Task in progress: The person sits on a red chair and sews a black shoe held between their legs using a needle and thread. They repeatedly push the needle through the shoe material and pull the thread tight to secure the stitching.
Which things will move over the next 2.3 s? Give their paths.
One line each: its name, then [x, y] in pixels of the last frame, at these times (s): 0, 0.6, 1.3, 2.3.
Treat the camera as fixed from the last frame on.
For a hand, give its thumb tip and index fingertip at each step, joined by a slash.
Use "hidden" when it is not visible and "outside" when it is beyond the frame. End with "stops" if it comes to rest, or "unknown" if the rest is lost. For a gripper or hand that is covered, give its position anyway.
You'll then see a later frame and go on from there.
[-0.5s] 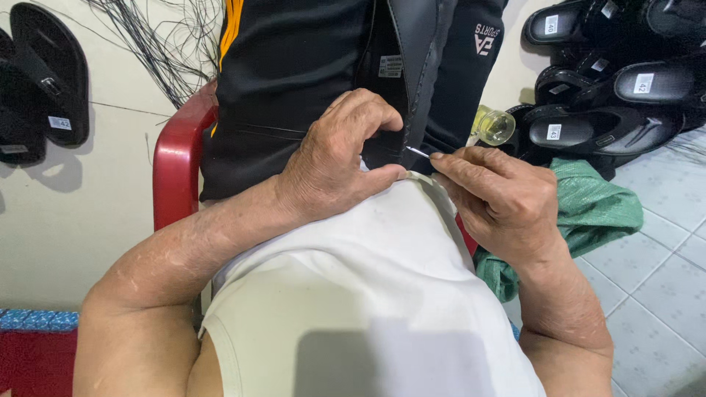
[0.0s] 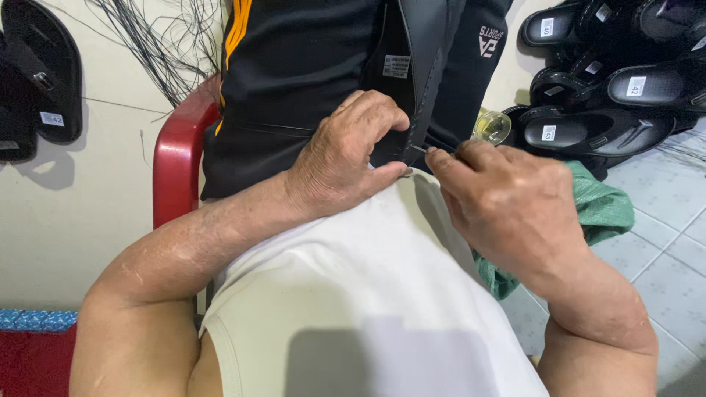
sewing awl with wooden handle: [430, 154] [422, 149] [425, 151] [481, 180]
black sandal: [413, 75] [413, 68] [414, 58] [412, 59]
black sewing thread: [285, 129] [258, 123] [271, 112] [265, 118]
left hand: [402, 166]/[400, 128] [388, 156]/[374, 153] [386, 148]/[396, 146] [378, 110]/[380, 129]
right hand: [448, 158]/[434, 157] [444, 155]/[426, 143] [430, 165]/[428, 151] [439, 172]/[455, 151]

